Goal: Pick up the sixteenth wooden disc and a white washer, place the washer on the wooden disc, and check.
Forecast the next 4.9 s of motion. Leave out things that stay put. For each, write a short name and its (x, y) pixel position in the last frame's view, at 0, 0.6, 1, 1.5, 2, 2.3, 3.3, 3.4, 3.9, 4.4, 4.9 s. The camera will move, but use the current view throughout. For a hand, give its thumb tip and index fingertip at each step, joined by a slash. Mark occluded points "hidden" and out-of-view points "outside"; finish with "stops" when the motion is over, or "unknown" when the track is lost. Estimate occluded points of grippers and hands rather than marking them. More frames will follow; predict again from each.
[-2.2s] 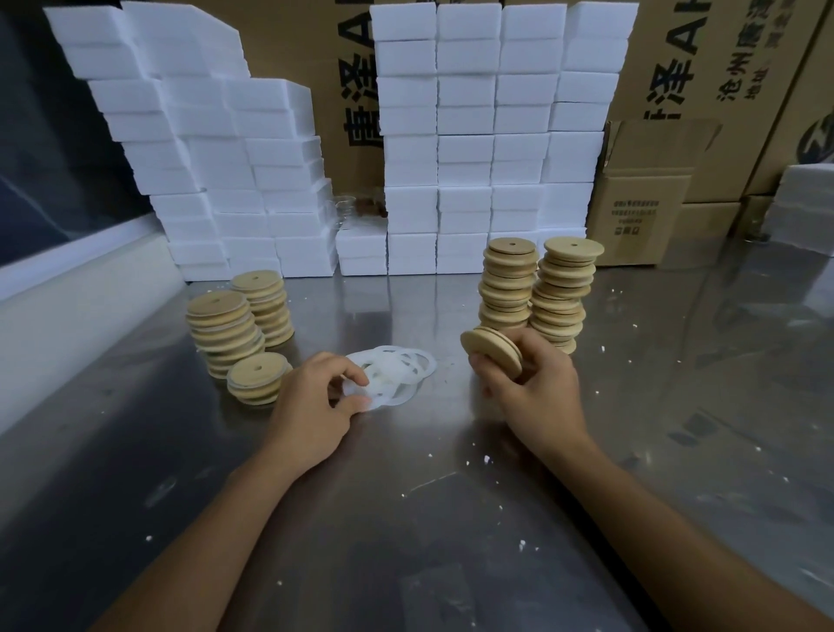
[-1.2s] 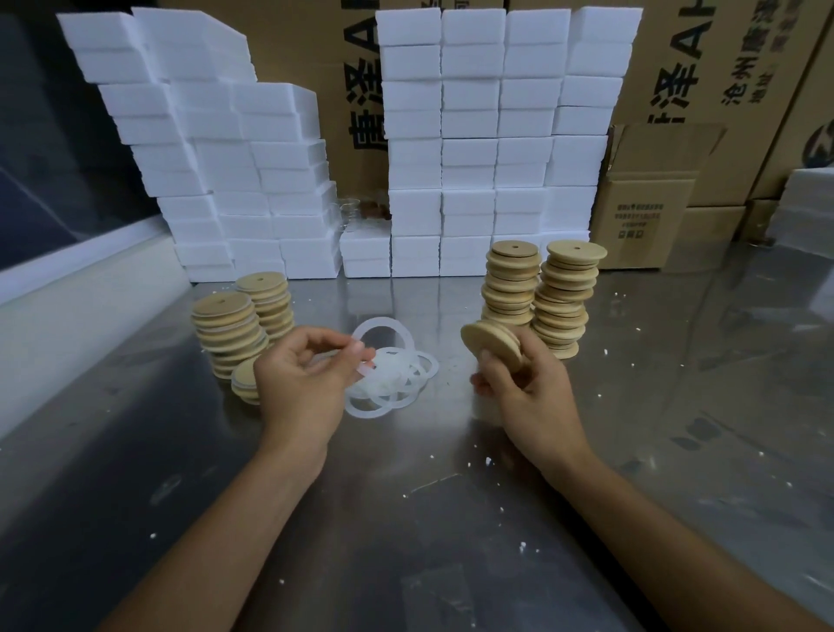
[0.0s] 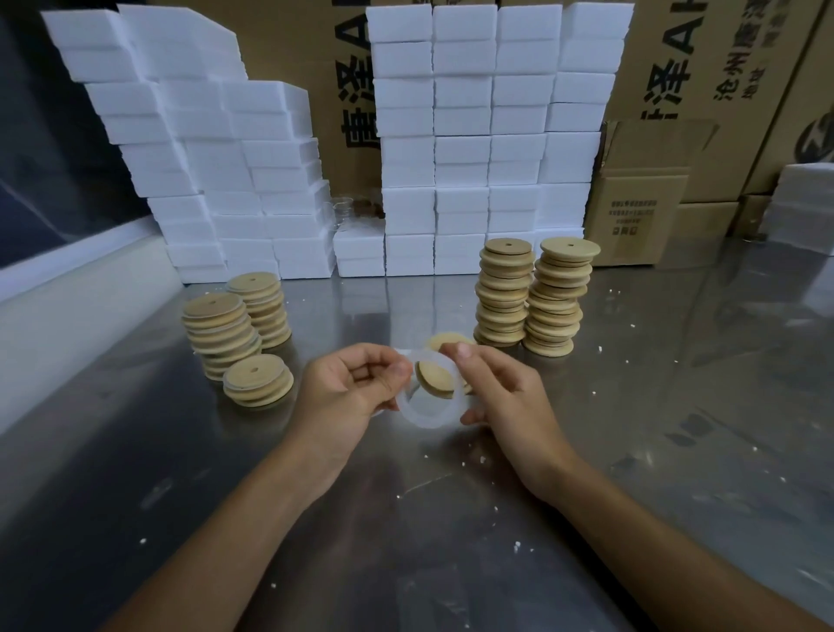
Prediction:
round wooden disc with hole: (443, 362) (428, 396) (423, 393) (422, 389) (419, 382) (421, 373) (411, 374) (410, 376) (414, 380) (414, 375) (417, 370)
translucent white ring washer: (429, 388) (428, 387) (423, 387) (421, 385) (417, 379) (421, 369) (411, 373) (410, 376) (414, 384) (417, 381) (419, 377)
left hand: (406, 370)/(409, 366) (408, 368)/(399, 386) (395, 362)/(387, 380) (390, 367)/(390, 380) (388, 368)/(386, 379) (388, 367)/(384, 372) (420, 377)/(428, 355) (416, 377)/(426, 361) (413, 384)/(418, 362) (406, 373)/(407, 350) (402, 372)/(404, 349)
right hand: (464, 343)/(437, 348) (440, 365)/(437, 376) (443, 363)/(440, 374) (447, 370)/(449, 381) (448, 373)/(448, 382) (448, 374)/(450, 380) (439, 375)/(439, 373) (439, 378)/(438, 373) (449, 382)/(447, 380) (450, 382)/(451, 382) (454, 379)/(453, 385)

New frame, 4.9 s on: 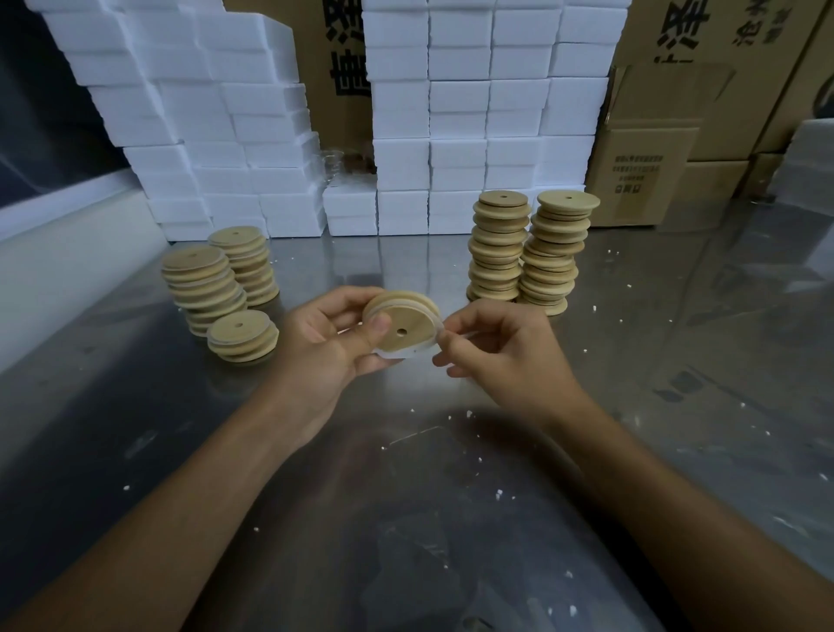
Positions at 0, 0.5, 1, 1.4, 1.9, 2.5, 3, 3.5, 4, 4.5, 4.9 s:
round wooden disc with hole: (403, 323) (399, 346) (397, 341) (394, 341) (395, 335) (394, 337) (403, 330) (419, 331) (406, 316) (418, 303) (407, 318)
translucent white ring washer: (405, 330) (401, 348) (399, 344) (395, 345) (395, 337) (394, 339) (403, 333) (419, 331) (406, 316) (416, 305) (406, 321)
left hand: (387, 323)/(389, 301) (422, 349)/(419, 318) (416, 342)/(409, 324) (407, 350)/(405, 325) (406, 337)/(381, 334) (394, 341)/(382, 326) (410, 328)/(401, 294) (405, 308)/(412, 292) (381, 309)/(380, 302) (416, 342)/(394, 282) (420, 353)/(393, 299)
right hand: (441, 333)/(439, 339) (431, 337)/(427, 333) (435, 332)/(432, 330) (433, 342)/(431, 341) (432, 333)/(428, 331) (431, 336)/(432, 343) (430, 335)/(430, 317) (427, 317)/(437, 301) (417, 333)/(437, 309) (436, 314)/(448, 305) (426, 326)/(434, 332)

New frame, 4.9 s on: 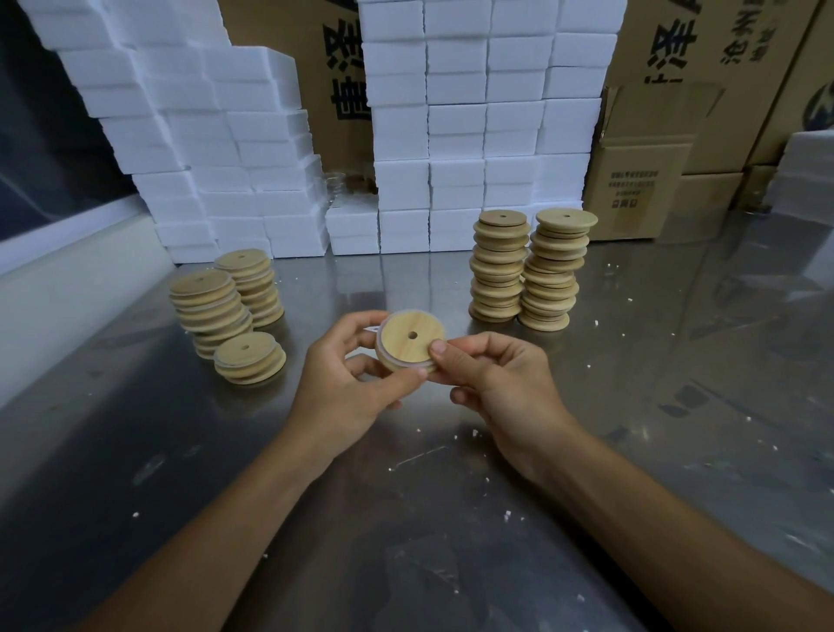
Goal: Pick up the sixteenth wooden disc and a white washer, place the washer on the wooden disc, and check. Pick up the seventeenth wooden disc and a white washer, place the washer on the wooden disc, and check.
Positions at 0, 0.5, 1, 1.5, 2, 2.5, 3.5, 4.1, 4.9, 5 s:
round wooden disc with hole: (412, 339) (324, 310) (239, 341) stops
translucent white ring washer: (410, 341) (324, 314) (239, 345) stops
round wooden disc with hole: (502, 220) (502, 220) (502, 220) (502, 220) (502, 220) (502, 220) (452, 320) (461, 339) (410, 369) (408, 369)
translucent white ring washer: hidden hidden hidden hidden hidden hidden hidden (362, 349) (411, 362) (409, 363)
left hand: (425, 373)/(397, 320) (353, 317)/(302, 297) (268, 334)/(201, 351) (276, 336)/(207, 321) (386, 376)/(390, 370) (380, 364)/(376, 376) (376, 364)/(373, 375) (347, 340)/(363, 326) (380, 348)/(382, 356) (380, 348)/(383, 356)
right hand: (431, 347)/(439, 352) (442, 332)/(450, 351) (455, 328)/(461, 348) (460, 329)/(465, 346) (465, 324)/(470, 332) (465, 220)/(496, 174) (453, 297)/(457, 301) (457, 313)/(457, 313) (415, 336)/(411, 353) (415, 336)/(411, 351)

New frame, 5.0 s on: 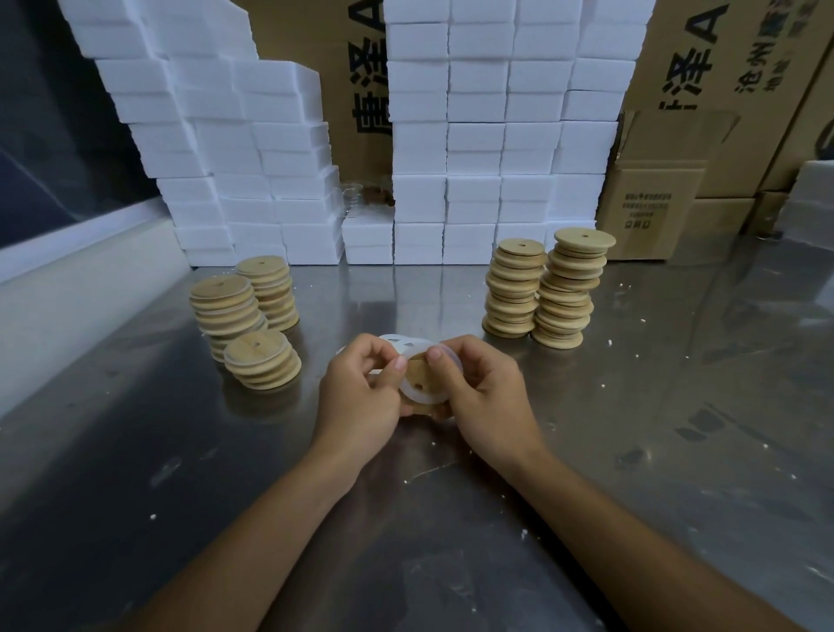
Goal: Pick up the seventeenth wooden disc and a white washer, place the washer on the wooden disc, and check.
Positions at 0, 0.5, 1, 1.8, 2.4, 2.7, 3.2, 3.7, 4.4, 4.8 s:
round wooden disc with hole: (425, 382) (418, 383) (418, 386) (417, 384) (423, 390) (414, 386) (409, 378) (409, 363) (411, 362) (415, 367)
translucent white ring washer: (426, 375) (419, 377) (418, 379) (417, 383) (423, 384) (414, 391) (408, 382) (409, 367) (411, 367) (415, 371)
left hand: (397, 359)/(401, 367) (387, 364)/(389, 369) (389, 363)/(394, 367) (389, 371)/(389, 374) (395, 378)/(393, 376) (414, 368)/(421, 355) (402, 362)/(402, 358) (396, 349)/(393, 355) (401, 358)/(403, 350) (402, 360)/(397, 353)
right hand: (434, 349)/(429, 364) (435, 352)/(439, 365) (439, 359)/(442, 372) (438, 368)/(447, 379) (441, 370)/(448, 379) (431, 374)/(433, 378) (436, 374)/(438, 376) (438, 362)/(438, 364) stops

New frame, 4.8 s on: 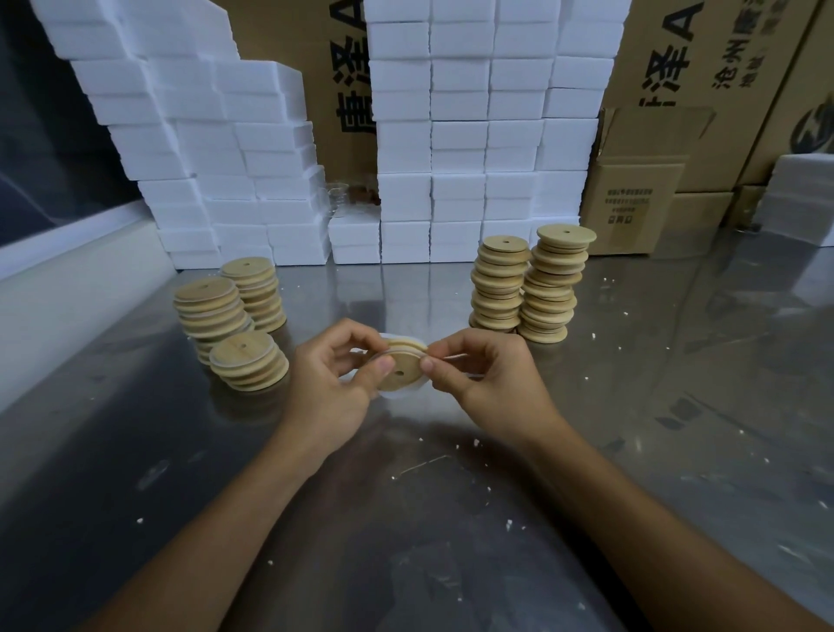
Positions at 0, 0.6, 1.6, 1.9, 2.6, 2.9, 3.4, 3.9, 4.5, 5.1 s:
round wooden disc with hole: (401, 365) (398, 367) (395, 361) (394, 361) (409, 348) (406, 340) (404, 374) (403, 346) (384, 335) (230, 340)
translucent white ring washer: (401, 369) (398, 372) (395, 364) (394, 363) (409, 348) (406, 340) (404, 374) (403, 347) (384, 336) (230, 342)
left hand: (388, 358)/(382, 351) (382, 356)/(374, 352) (374, 351)/(369, 350) (375, 352)/(370, 350) (391, 363)/(379, 367) (393, 363)/(382, 369) (391, 361)/(386, 349) (409, 373)/(380, 333) (401, 359)/(365, 317) (258, 333)/(209, 343)
right hand: (421, 364)/(425, 360) (427, 373)/(428, 370) (420, 375)/(422, 380) (420, 373)/(421, 378) (429, 349)/(432, 337) (422, 360)/(432, 346) (423, 357)/(422, 353) (424, 355)/(426, 355) (421, 349)/(419, 352) (430, 353)/(426, 361)

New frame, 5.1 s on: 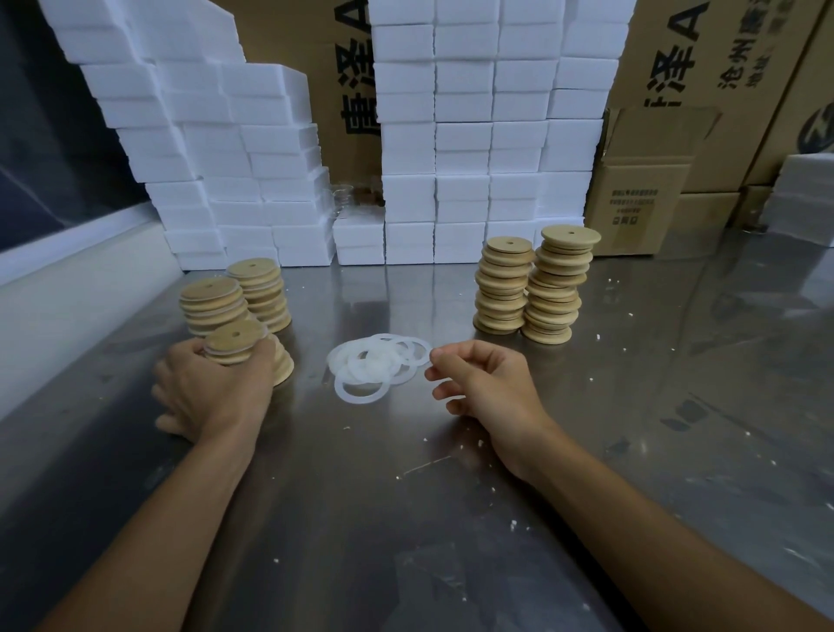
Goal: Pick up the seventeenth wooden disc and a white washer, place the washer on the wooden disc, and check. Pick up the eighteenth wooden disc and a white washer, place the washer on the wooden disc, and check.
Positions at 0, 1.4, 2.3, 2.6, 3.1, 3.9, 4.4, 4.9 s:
round wooden disc with hole: (571, 236) (571, 236) (609, 253) (550, 273) (459, 320) (422, 351) (405, 360) (398, 371)
left hand: (264, 333)/(216, 343) (350, 354)/(344, 349) (361, 360)/(356, 367) (394, 390)/(377, 384) (362, 359)/(365, 372) (384, 348)/(381, 341) (382, 353)/(377, 360) (370, 354)/(368, 363)
right hand: (434, 354)/(431, 362) (541, 259)/(591, 229) (608, 260)/(617, 263) (551, 284)/(563, 285) (468, 318)/(473, 293) (424, 328)/(411, 353) (419, 340)/(422, 354) (414, 346)/(419, 354)

